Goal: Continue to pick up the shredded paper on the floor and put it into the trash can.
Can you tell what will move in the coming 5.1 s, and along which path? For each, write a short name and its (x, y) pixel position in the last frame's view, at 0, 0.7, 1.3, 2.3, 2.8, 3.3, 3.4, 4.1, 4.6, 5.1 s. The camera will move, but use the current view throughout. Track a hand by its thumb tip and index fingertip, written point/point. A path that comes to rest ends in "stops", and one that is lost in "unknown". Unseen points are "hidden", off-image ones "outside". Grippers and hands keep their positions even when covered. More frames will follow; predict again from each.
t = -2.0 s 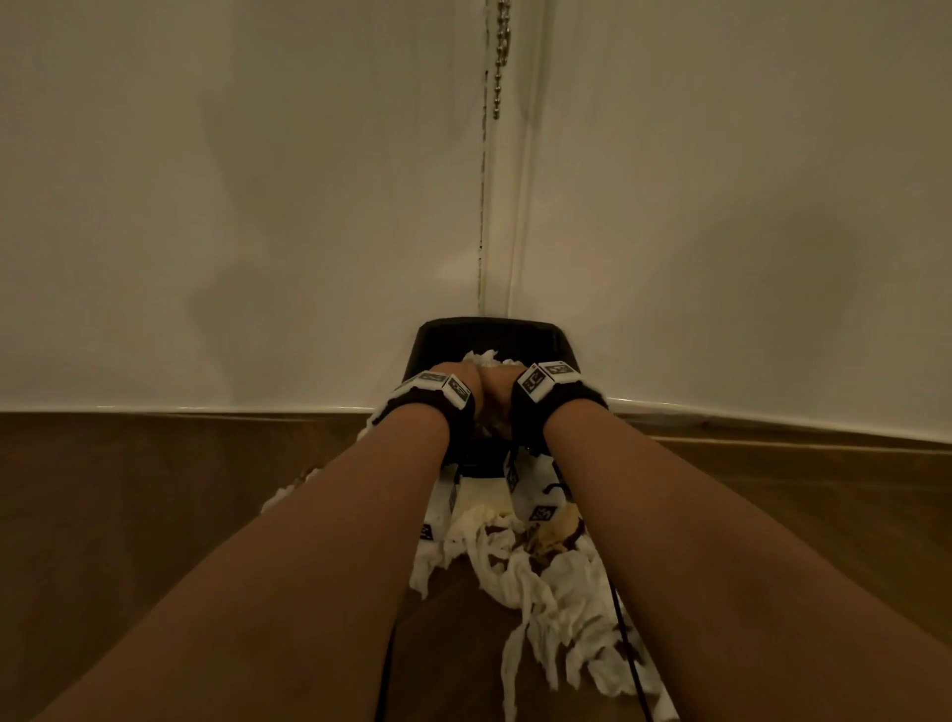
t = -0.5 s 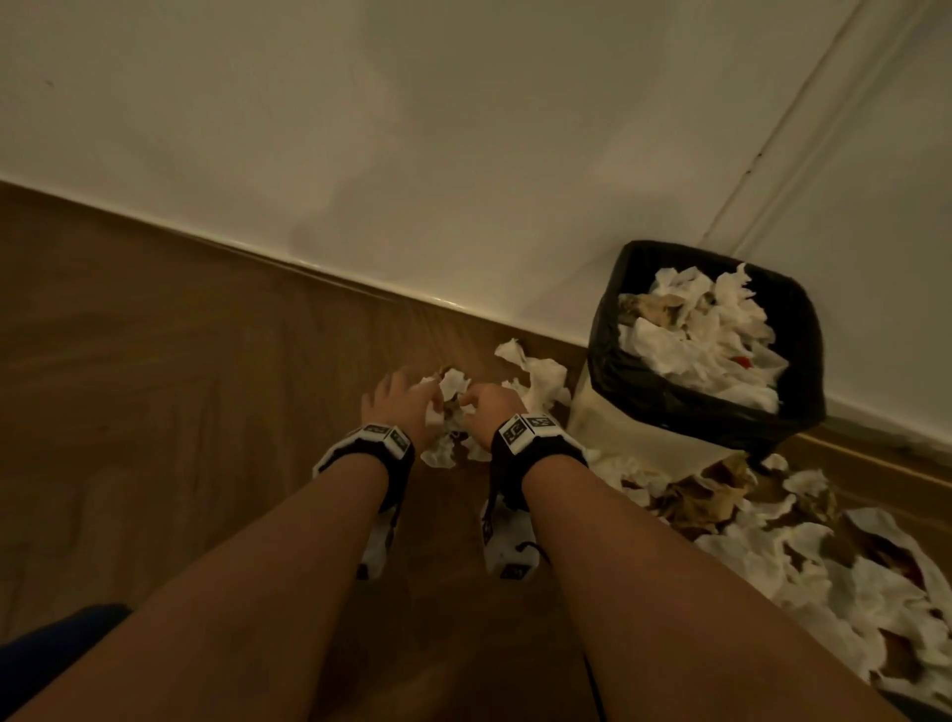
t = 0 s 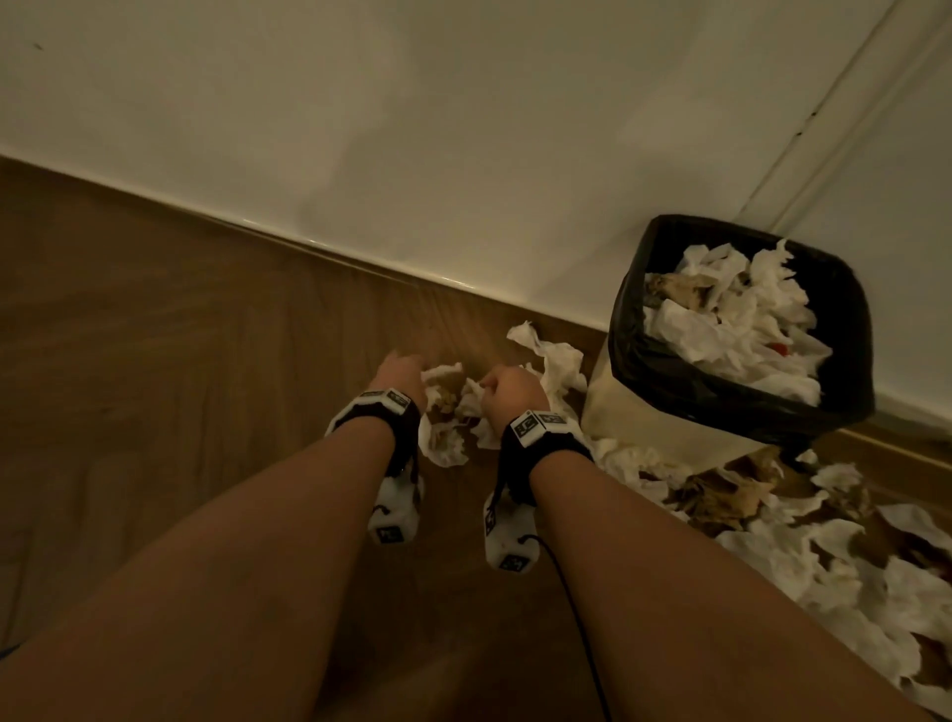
small white paper scrap: (437, 372) (392, 405) (411, 392) (709, 228) hidden hidden hidden hidden hidden hidden
crumpled white paper scrap: (473, 399) (469, 401) (499, 387) (776, 256) hidden hidden hidden hidden hidden hidden
white tissue wad: (442, 442) (442, 442) (442, 442) (442, 442) (442, 442) (442, 442) (442, 442) (442, 442) (430, 432) (400, 434)
left hand: (418, 376)/(419, 372) (373, 361)/(370, 385) (424, 390)/(410, 380) (725, 241)/(704, 226) (723, 340)/(703, 324) (741, 320)/(721, 328) (749, 268)/(732, 288) (462, 349)/(474, 352) (460, 459)/(437, 443) (396, 442)/(398, 408)
right hand: (491, 387)/(483, 388) (452, 439)/(457, 408) (488, 380)/(478, 373) (789, 254)/(765, 249) (798, 338)/(801, 324) (748, 354)/(757, 334) (774, 331)/(776, 332) (535, 309)/(523, 322) (514, 383)/(497, 396) (481, 418)/(458, 385)

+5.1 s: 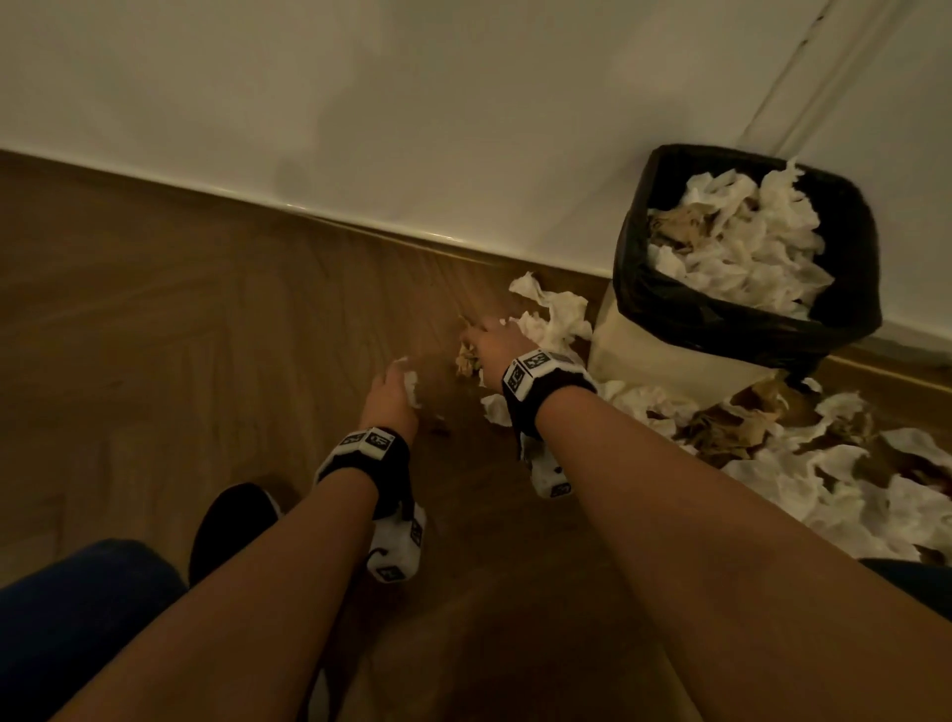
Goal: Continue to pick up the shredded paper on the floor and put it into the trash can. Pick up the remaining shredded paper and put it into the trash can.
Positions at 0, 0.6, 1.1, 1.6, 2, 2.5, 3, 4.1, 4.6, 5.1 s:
white tissue wad: (411, 387) (389, 378) (417, 304) (705, 111) (897, 119) hidden hidden hidden hidden hidden
brown paper scrap bunch: (469, 359) (467, 376) (475, 284) (636, 149) (846, 180) hidden hidden (813, 256) stops
tiny brown paper ball: (440, 426) (440, 426) (440, 426) hidden hidden hidden hidden (471, 408) (496, 379) (538, 332)
torn white tissue piece: (495, 408) (495, 408) (495, 408) (495, 408) (495, 408) (495, 408) (495, 408) (495, 408) (496, 408) (555, 299)
left hand: (407, 397)/(406, 365) (388, 394)/(390, 378) (416, 315)/(411, 293) (600, 160)/(601, 140) (738, 146)/(752, 125) (721, 208)/(702, 196) (708, 265)/(705, 251) (471, 422)/(465, 411) (466, 430)/(456, 427) (536, 328)/(530, 323)
right hand: (489, 368)/(464, 338) (476, 373)/(470, 364) (475, 287)/(474, 272) (628, 156)/(615, 147) (829, 182)/(845, 169) (790, 237)/(786, 232) (731, 273)/(744, 251) (494, 380)/(481, 364) (506, 429)/(496, 416) (564, 326)/(561, 297)

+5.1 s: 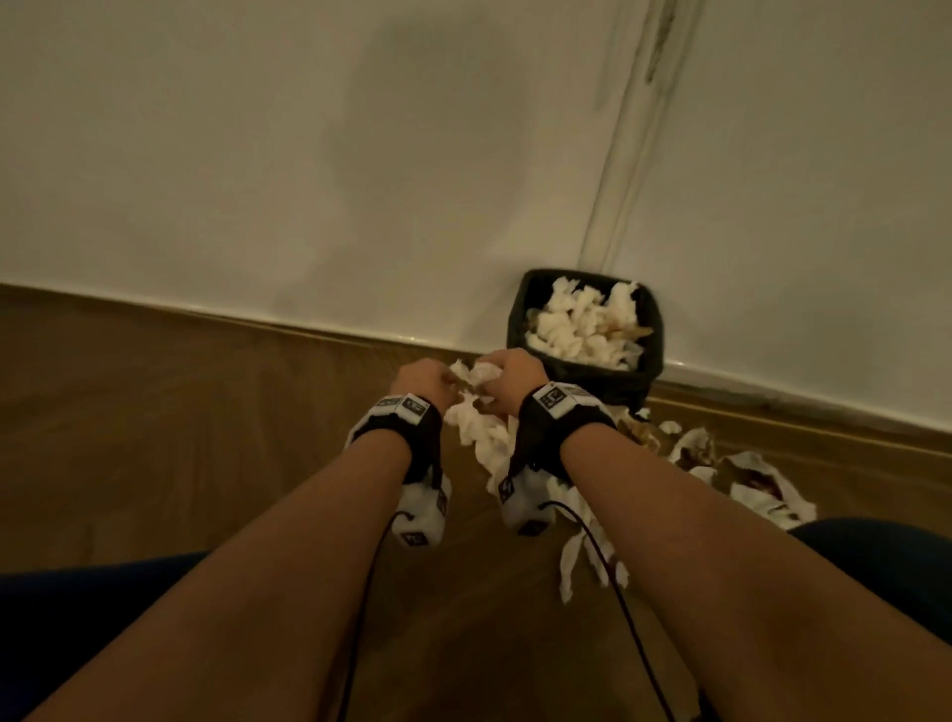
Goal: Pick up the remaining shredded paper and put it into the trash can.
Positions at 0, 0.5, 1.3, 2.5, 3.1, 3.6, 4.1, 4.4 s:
torn white tissue piece: (476, 372) (626, 293) (624, 303) hidden hidden hidden hidden hidden
white shredded paper clump: (473, 421) (473, 421) (473, 421) (473, 421) (473, 421) (495, 375) (499, 382) (489, 381)
left hand: (458, 389)/(455, 387) (598, 273)/(584, 274) (638, 298)/(636, 301) (562, 273)/(570, 279) (463, 340)/(465, 341) (494, 411)/(494, 388) (484, 411)/(483, 397) (483, 376)/(483, 373)
right hand: (476, 385)/(474, 367) (659, 259)/(640, 271) (640, 305)/(649, 306) (612, 311)/(608, 318) (474, 359)/(470, 357) (503, 467)/(497, 448) (493, 471)/(501, 431) (501, 443)/(510, 431)

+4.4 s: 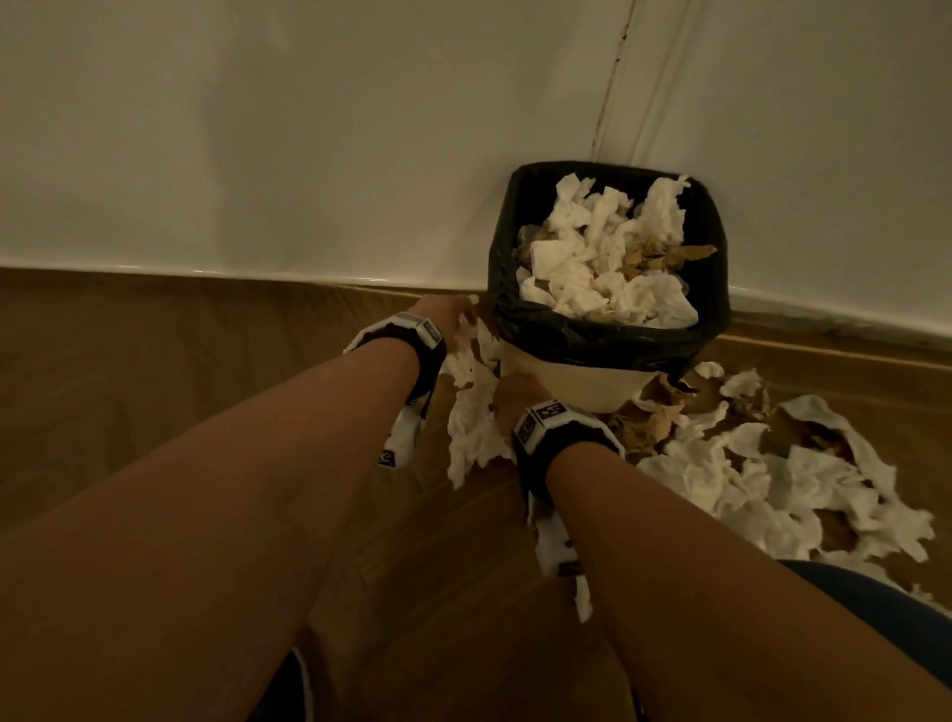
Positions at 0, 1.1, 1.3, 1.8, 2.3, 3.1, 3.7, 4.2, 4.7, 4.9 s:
white shredded paper clump: (466, 342) (412, 301) (386, 291) (410, 258) (527, 206) (609, 266) hidden hidden hidden hidden
white shredded paper bunch: (480, 427) (459, 383) (463, 379) (493, 265) (734, 197) (654, 266) hidden hidden hidden hidden
left hand: (461, 328)/(461, 320) (400, 282)/(415, 284) (396, 269)/(402, 290) (390, 221)/(412, 204) (494, 164)/(543, 181) (595, 279)/(593, 253) (598, 311)/(577, 304) (595, 307)/(575, 294) (553, 205)/(548, 237) (451, 201)/(456, 212)
right hand: (489, 414)/(500, 392) (467, 381)/(445, 354) (467, 357)/(451, 357) (503, 244)/(461, 274) (798, 168)/(812, 170) (663, 277)/(670, 260) (595, 373)/(604, 337) (604, 348)/(608, 334) (639, 253)/(640, 266) (559, 222)/(575, 269)

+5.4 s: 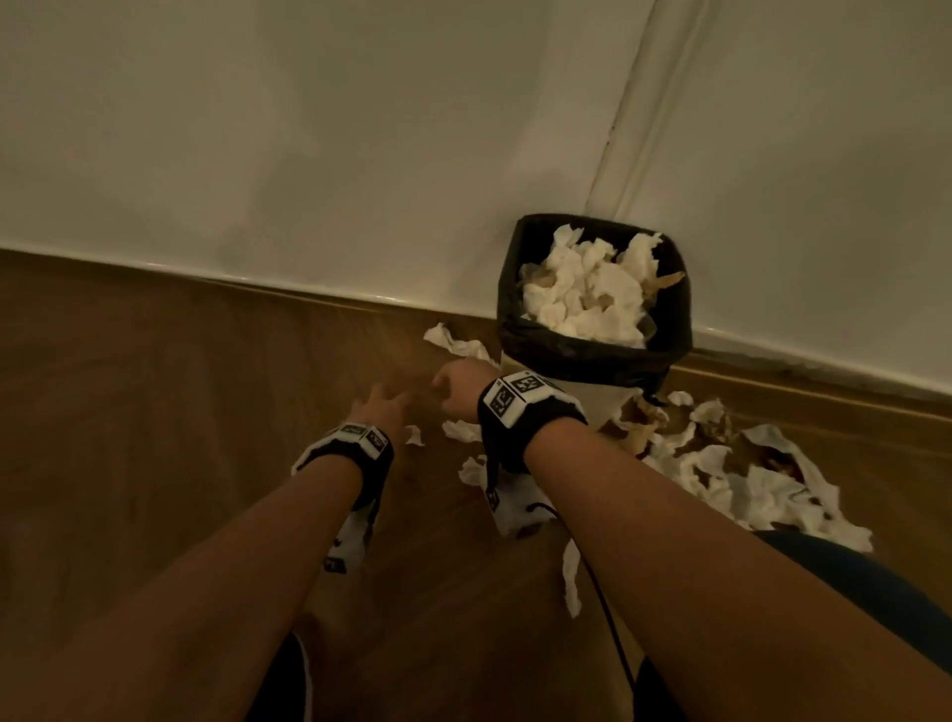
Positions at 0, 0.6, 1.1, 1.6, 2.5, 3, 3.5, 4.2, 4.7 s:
small crumpled white tissue: (412, 435) (400, 424) (396, 414) (405, 393) (515, 334) (630, 272) (644, 291) hidden hidden
twisted white paper strips: (458, 344) (458, 344) (458, 344) (449, 395) (583, 262) (766, 254) hidden hidden hidden
left hand: (410, 429)/(410, 399) (396, 428)/(393, 412) (397, 416)/(394, 401) (396, 382)/(392, 392) (461, 249)/(474, 238) (568, 272)/(607, 257) (563, 312)/(603, 282) (606, 318)/(582, 320) (539, 302)/(544, 307)
right hand: (444, 411)/(441, 381) (447, 432)/(441, 374) (447, 397)/(450, 356) (434, 384)/(447, 394) (608, 213)/(577, 242) (736, 245)/(738, 261) (726, 221)/(683, 232) (628, 317)/(627, 324) (637, 270)/(635, 279)

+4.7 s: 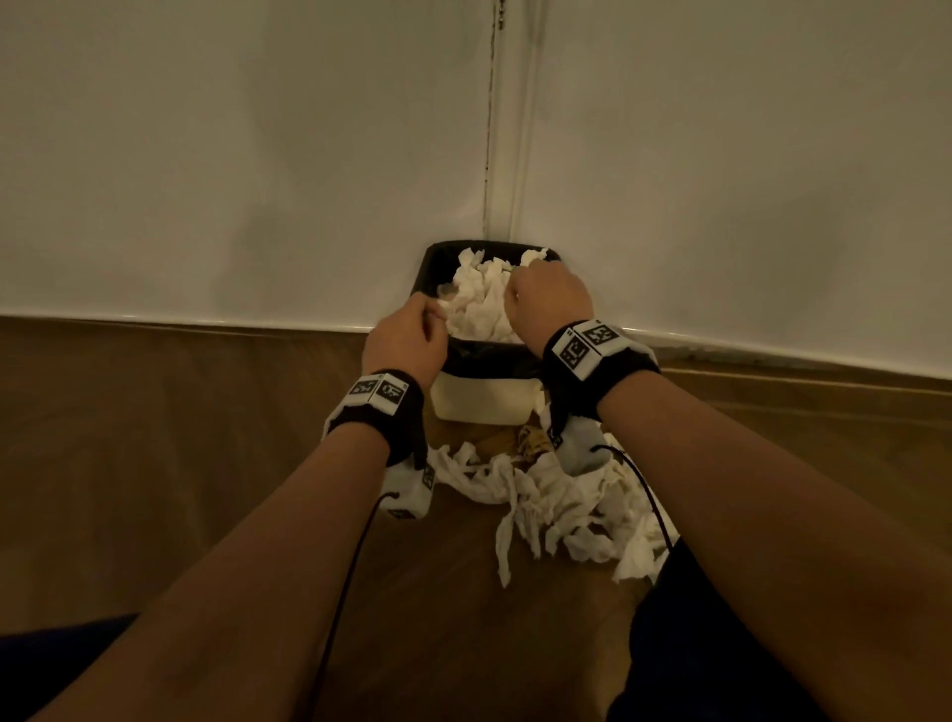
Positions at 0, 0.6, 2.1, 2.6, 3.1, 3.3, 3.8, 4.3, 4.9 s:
long white tissue strip: (464, 473) (476, 476) (445, 451) (436, 455) (440, 453) (445, 451) (448, 447) (467, 426) (465, 302)
crumpled white tissue bunch: (565, 499) (565, 499) (576, 460) (560, 460) (554, 439) (588, 449) (548, 435) (572, 442) hidden
left hand: (436, 313)/(442, 316) (473, 464)/(476, 452) (443, 451)/(434, 455) (453, 450)/(441, 450) (450, 443)/(461, 442) (448, 435)/(468, 444) (462, 472)/(463, 437) (469, 408)/(473, 412) (458, 307)/(472, 287)
right hand: (511, 280)/(516, 287) (596, 351)/(598, 376) (580, 458)/(584, 449) (568, 439)/(555, 442) (562, 440)/(553, 429) (585, 427)/(553, 436) (553, 445)/(546, 445) (564, 408)/(559, 405) (592, 256)/(580, 307)

